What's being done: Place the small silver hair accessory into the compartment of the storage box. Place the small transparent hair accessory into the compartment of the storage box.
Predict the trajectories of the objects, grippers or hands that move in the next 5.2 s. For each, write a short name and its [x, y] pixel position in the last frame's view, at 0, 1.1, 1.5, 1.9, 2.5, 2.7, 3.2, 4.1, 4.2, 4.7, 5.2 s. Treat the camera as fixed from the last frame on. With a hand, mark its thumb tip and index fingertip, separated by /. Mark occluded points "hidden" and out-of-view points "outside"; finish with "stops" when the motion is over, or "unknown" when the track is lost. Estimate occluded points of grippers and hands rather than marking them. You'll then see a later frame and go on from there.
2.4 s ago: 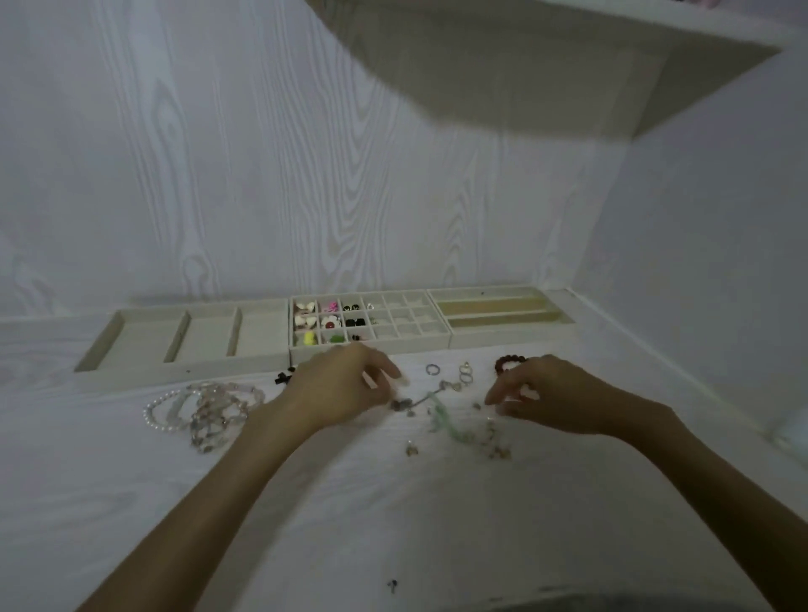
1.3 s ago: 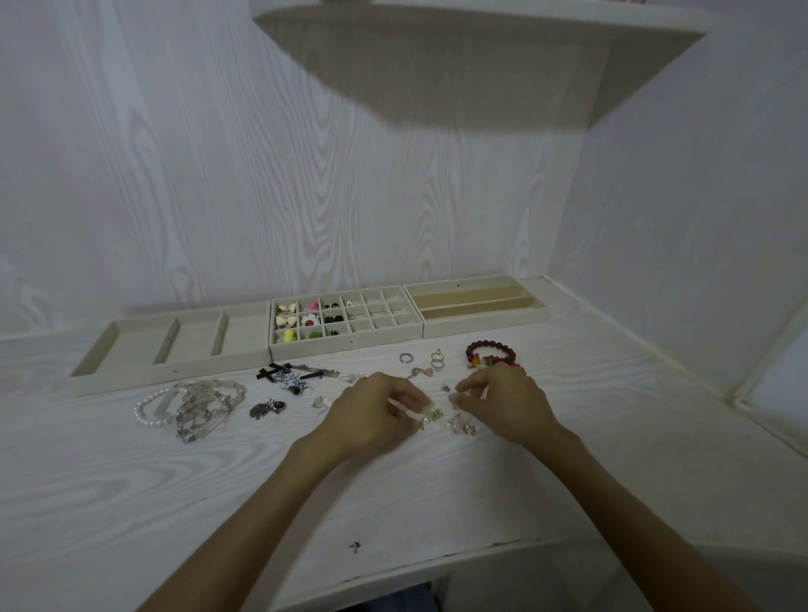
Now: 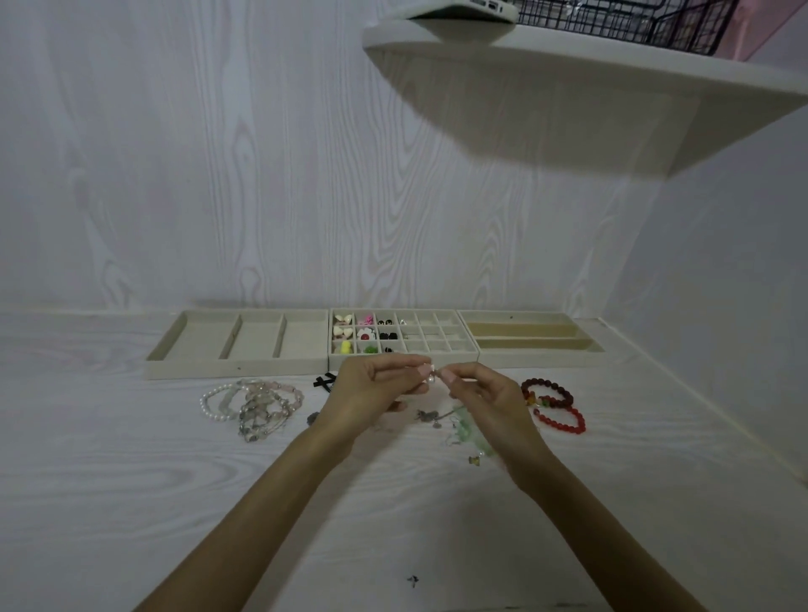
small silver hair accessory: [432, 372] [414, 346] stops
small transparent hair accessory: [475, 459] [475, 459] [475, 459] [475, 459] [475, 459] [475, 459] [475, 442] [476, 406] [467, 403] [431, 355] [423, 332]
left hand: [427, 368]/[432, 360] [331, 337]/[326, 343] [326, 343]/[323, 347] [330, 341]/[325, 346] [338, 327]/[332, 305] [380, 364]/[390, 346] [486, 460]/[480, 441] [473, 396]/[472, 415] [467, 406]/[465, 402] [428, 352]/[435, 351] [393, 335]/[411, 319]
right hand: [443, 374]/[434, 370] [413, 338]/[412, 341] [407, 339]/[406, 341] [405, 338]/[406, 337] [422, 325]/[425, 319] [462, 375]/[464, 367] [519, 457]/[507, 442] [471, 417]/[471, 405] [461, 409]/[463, 400] [437, 352]/[434, 339] [422, 324]/[421, 327]

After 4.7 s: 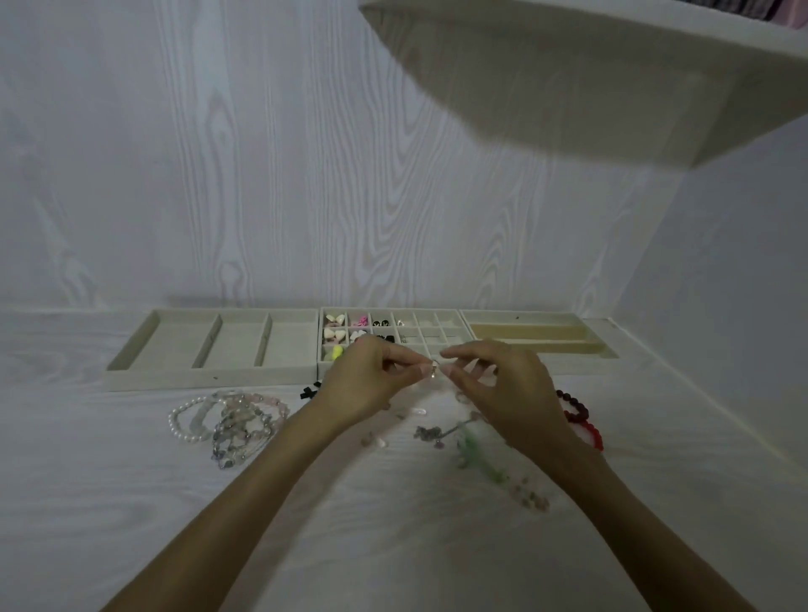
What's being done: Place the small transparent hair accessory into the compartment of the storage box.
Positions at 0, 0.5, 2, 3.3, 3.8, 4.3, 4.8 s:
small transparent hair accessory: [434, 368] [425, 338] [414, 355] [420, 355] [424, 356] [418, 356] [416, 358]
left hand: [431, 365]/[439, 362] [391, 341]/[410, 322] [374, 361]/[401, 343] [412, 335]/[425, 347] [417, 339]/[428, 350] [400, 325]/[414, 334] [404, 334]/[418, 344]
right hand: [442, 365]/[438, 350] [423, 329]/[422, 332] [420, 331]/[419, 325] [446, 333]/[407, 342] [438, 336]/[408, 346] [447, 324]/[415, 338] [433, 339]/[406, 354]

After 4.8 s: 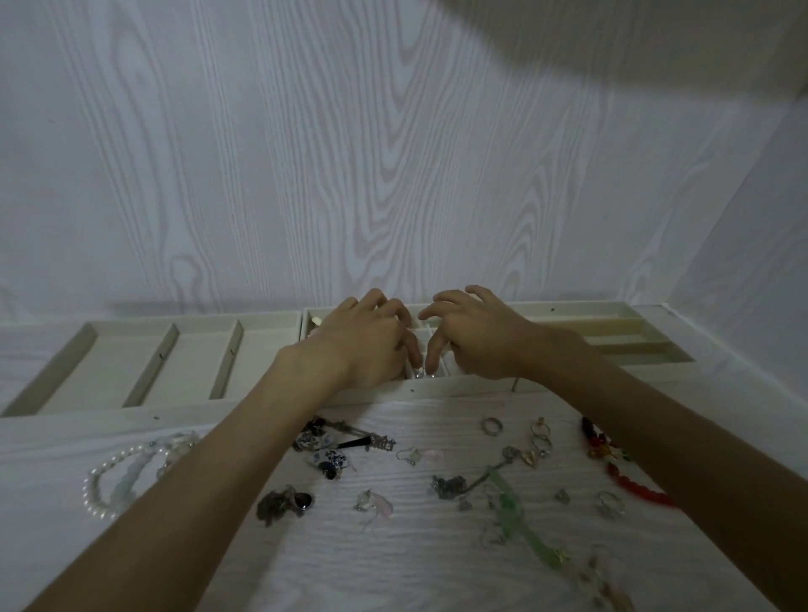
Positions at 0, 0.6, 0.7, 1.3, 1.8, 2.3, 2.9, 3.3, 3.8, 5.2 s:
small silver hair accessory: [562, 496] [562, 496] [562, 496] [561, 488] [562, 452] [530, 446] [449, 317] [434, 295] [433, 321] [436, 324]
left hand: [412, 344]/[429, 354] [457, 431]/[487, 436] [471, 458]/[506, 455] [479, 504]/[528, 492] [567, 458]/[589, 485] [535, 437]/[542, 450] [451, 311]/[462, 312] [357, 339]/[331, 293] [344, 394]/[318, 312] [429, 382]/[442, 361]
right hand: [450, 348]/[414, 368] [602, 463]/[561, 460] [625, 500]/[579, 465] [557, 478]/[556, 476] [570, 441]/[530, 437] [573, 422]/[538, 415] [455, 307]/[450, 304] [433, 288]/[434, 291] [427, 315]/[430, 319] [521, 449]/[520, 431]

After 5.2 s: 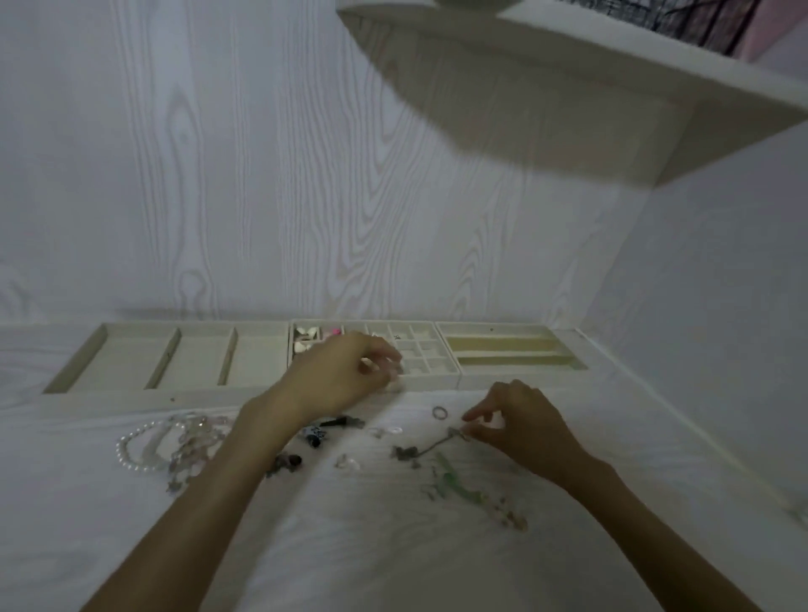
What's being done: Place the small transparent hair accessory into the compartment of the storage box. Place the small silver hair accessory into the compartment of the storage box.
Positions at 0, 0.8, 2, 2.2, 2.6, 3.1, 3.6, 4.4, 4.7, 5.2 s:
small greenish metallic hair accessory: [465, 434] [468, 386] [385, 318] [385, 330] hidden hidden hidden [376, 335] stops
left hand: [394, 370]/[404, 358] [462, 390]/[469, 402] [384, 317]/[388, 314] [390, 326]/[391, 326] [387, 330]/[389, 329] [389, 333]/[389, 331] [391, 321]/[386, 320] [364, 311]/[379, 314] [359, 311]/[373, 311] [363, 314]/[380, 318]
right hand: [459, 425]/[460, 414] [472, 382]/[462, 406] [429, 385]/[425, 330] [430, 387]/[425, 332] [428, 388]/[423, 333] [428, 390]/[422, 333] [427, 377]/[421, 330] [381, 335]/[383, 332] [382, 331]/[384, 328] [395, 314]/[376, 331]

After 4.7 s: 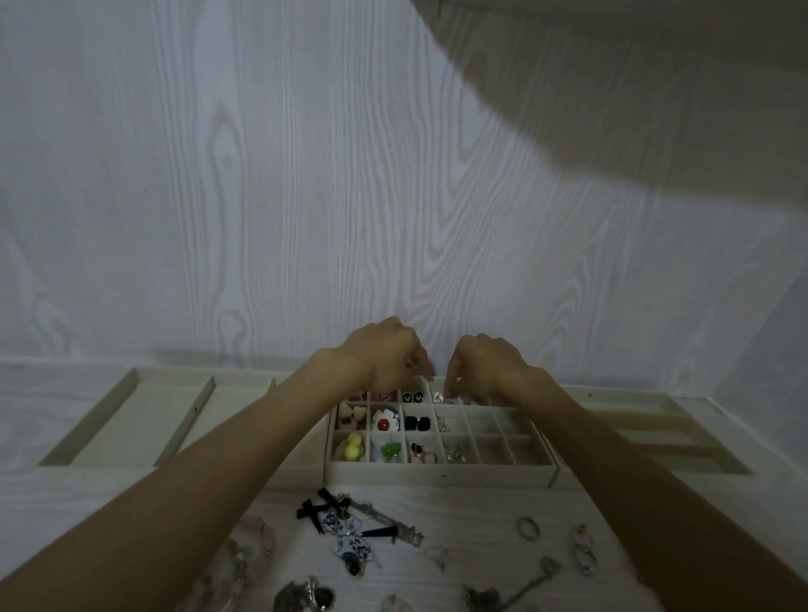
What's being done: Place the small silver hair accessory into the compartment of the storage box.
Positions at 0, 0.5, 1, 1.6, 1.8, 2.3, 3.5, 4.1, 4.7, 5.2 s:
left hand: [420, 367]/[437, 367] [424, 370]/[445, 375] [422, 377]/[444, 388] [429, 383]/[454, 395] [437, 374]/[452, 387] [438, 381]/[450, 394] [432, 370]/[446, 377] [434, 374]/[434, 370] [429, 379]/[448, 383] [427, 377]/[441, 381]
right hand: [448, 392]/[449, 387] [464, 372]/[439, 393] [471, 380]/[437, 394] [466, 373]/[444, 381] [468, 372]/[450, 383] [468, 382]/[441, 397] [445, 384]/[442, 388] [464, 375]/[447, 381] [463, 381]/[443, 392] [442, 394]/[438, 393]

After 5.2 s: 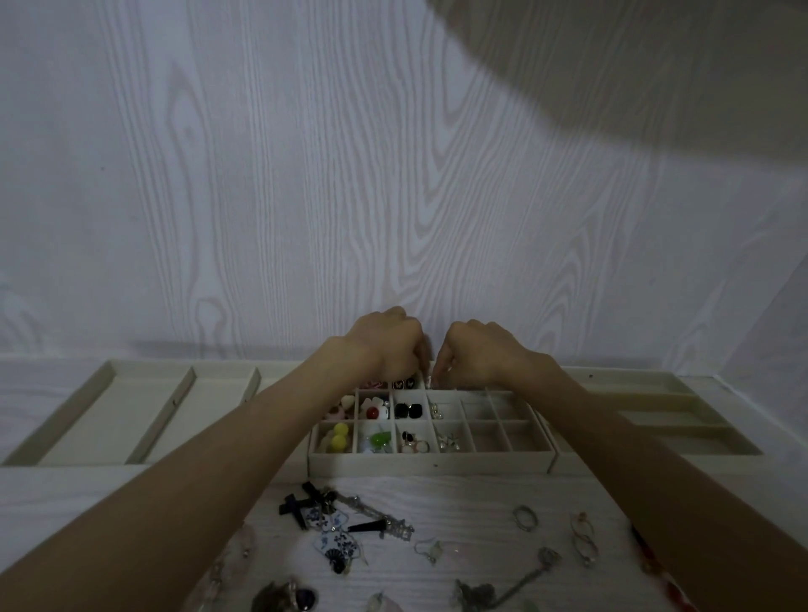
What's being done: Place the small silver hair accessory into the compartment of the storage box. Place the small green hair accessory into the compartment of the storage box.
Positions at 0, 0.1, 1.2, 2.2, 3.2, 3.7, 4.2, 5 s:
small greenish metallic hair accessory: [429, 381] [429, 381] [463, 321] [444, 375] [438, 384] stops
left hand: [420, 362]/[435, 365] [419, 361]/[436, 365] [455, 326]/[455, 326] [442, 373]/[437, 362] [438, 378]/[427, 357] [438, 379]/[429, 352] [420, 366]/[406, 360] [421, 575]/[462, 551]
right hand: [435, 379]/[431, 378] [435, 378]/[434, 379] [466, 312]/[461, 312] [449, 362]/[447, 363] [458, 369]/[440, 383] [463, 362]/[443, 380] [546, 398]/[512, 425] [538, 594]/[509, 571]

